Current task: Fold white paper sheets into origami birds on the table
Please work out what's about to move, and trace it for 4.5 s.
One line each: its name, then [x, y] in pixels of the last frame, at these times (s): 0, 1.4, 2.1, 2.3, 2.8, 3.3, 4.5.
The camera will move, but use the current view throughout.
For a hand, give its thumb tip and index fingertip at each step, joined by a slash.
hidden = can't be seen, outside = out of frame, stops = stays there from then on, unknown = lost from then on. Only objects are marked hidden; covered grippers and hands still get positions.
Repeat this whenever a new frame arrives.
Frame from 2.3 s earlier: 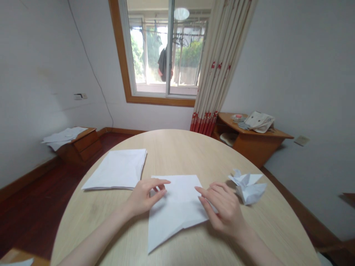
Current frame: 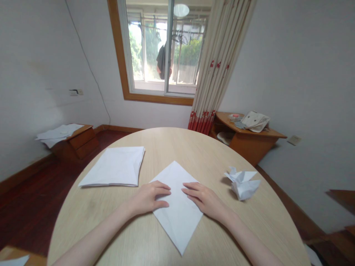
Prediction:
white square paper sheet: [177, 197] [177, 192] [177, 184] [177, 184] [177, 185] [178, 183] [176, 182]
left hand: [170, 205]/[173, 195] [165, 199]/[163, 199] [163, 180]/[163, 184] [163, 180]/[164, 182] [161, 180]/[162, 185] [160, 177]/[160, 184] [161, 178]/[153, 185]
right hand: [189, 195]/[180, 191] [192, 215]/[190, 207] [192, 188]/[191, 188] [195, 182]/[195, 187] [197, 183]/[195, 188] [195, 183]/[197, 189] [193, 181]/[202, 190]

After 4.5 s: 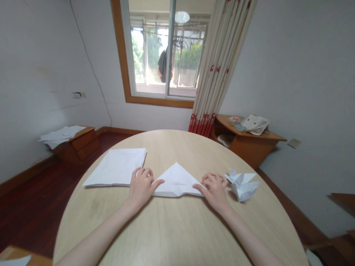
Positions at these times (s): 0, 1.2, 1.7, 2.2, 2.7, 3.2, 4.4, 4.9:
left hand: [163, 179]/[155, 186] [174, 196]/[177, 183] [176, 200]/[177, 186] [176, 200]/[176, 186] [169, 197]/[173, 185] [163, 181]/[167, 178] [164, 187]/[168, 181] [166, 190]/[170, 182]
right hand: [193, 183]/[202, 191] [193, 186]/[189, 182] [182, 197]/[178, 184] [181, 197]/[176, 184] [186, 192]/[183, 182] [189, 190]/[183, 181] [180, 201]/[173, 191] [179, 206]/[171, 192]

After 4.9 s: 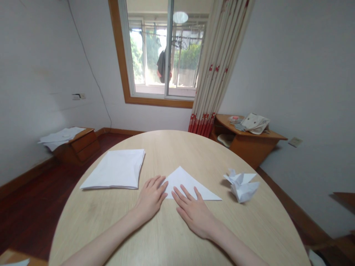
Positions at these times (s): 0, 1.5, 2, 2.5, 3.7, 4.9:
white square paper sheet: [180, 185] [180, 185] [178, 185] [179, 185] [180, 184] [180, 200]
left hand: [165, 192]/[168, 183] [174, 208]/[173, 188] [172, 204]/[172, 187] [164, 192]/[165, 178] [165, 188]/[164, 170] [167, 194]/[169, 187]
right hand: [177, 208]/[170, 193] [177, 206]/[175, 188] [186, 193]/[190, 179] [188, 192]/[194, 178] [199, 183]/[197, 173] [191, 194]/[185, 185]

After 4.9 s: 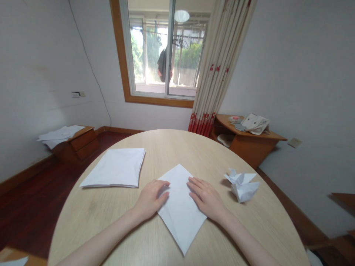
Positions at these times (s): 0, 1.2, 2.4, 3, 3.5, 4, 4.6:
white square paper sheet: [180, 199] [179, 198] [177, 193] [177, 193] [178, 191] [179, 185] [176, 185]
left hand: [167, 193]/[170, 186] [177, 215]/[178, 192] [165, 195]/[174, 190] [167, 232]/[176, 192] [164, 199]/[172, 194] [166, 192]/[168, 192] [164, 188]/[165, 171]
right hand: [191, 193]/[185, 184] [194, 200]/[181, 188] [187, 212]/[181, 188] [188, 217]/[182, 198] [189, 196]/[187, 202] [195, 187]/[196, 199] [190, 191]/[184, 178]

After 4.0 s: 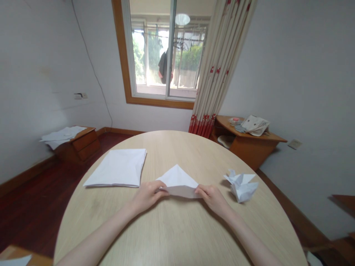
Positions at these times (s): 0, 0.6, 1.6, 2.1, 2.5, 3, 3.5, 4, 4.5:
left hand: [167, 192]/[168, 192] [165, 188]/[166, 171] [174, 197]/[171, 181] [167, 197]/[167, 180] [161, 199]/[163, 177] [162, 195]/[162, 174] [148, 196]/[149, 170] [156, 191]/[157, 170] [171, 196]/[174, 185]
right hand: [195, 187]/[196, 199] [190, 191]/[184, 178] [180, 196]/[180, 183] [185, 194]/[180, 183] [192, 194]/[186, 180] [193, 194]/[187, 182] [192, 195]/[187, 182] [192, 194]/[186, 181] [185, 198]/[179, 184]

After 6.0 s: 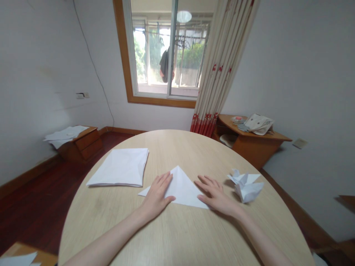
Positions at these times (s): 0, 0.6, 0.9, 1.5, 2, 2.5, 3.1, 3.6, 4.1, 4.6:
white square paper sheet: [179, 189] [182, 188] [183, 185] [183, 182] [184, 191] [183, 189] [183, 186] [183, 185] stops
left hand: [172, 195]/[174, 175] [169, 187]/[173, 172] [167, 183]/[170, 170] [163, 183]/[170, 185] [162, 187]/[172, 185] [173, 200]/[178, 194] [179, 217]/[182, 204] [178, 206]/[179, 209] [176, 203]/[175, 208] [174, 201]/[176, 205]
right hand: [198, 195]/[195, 182] [198, 188]/[193, 187] [200, 186]/[195, 187] [198, 195]/[195, 195] [193, 204]/[189, 199] [190, 207]/[184, 196] [189, 205]/[181, 194] [191, 216]/[182, 196] [200, 232]/[184, 201] [199, 212]/[188, 199]

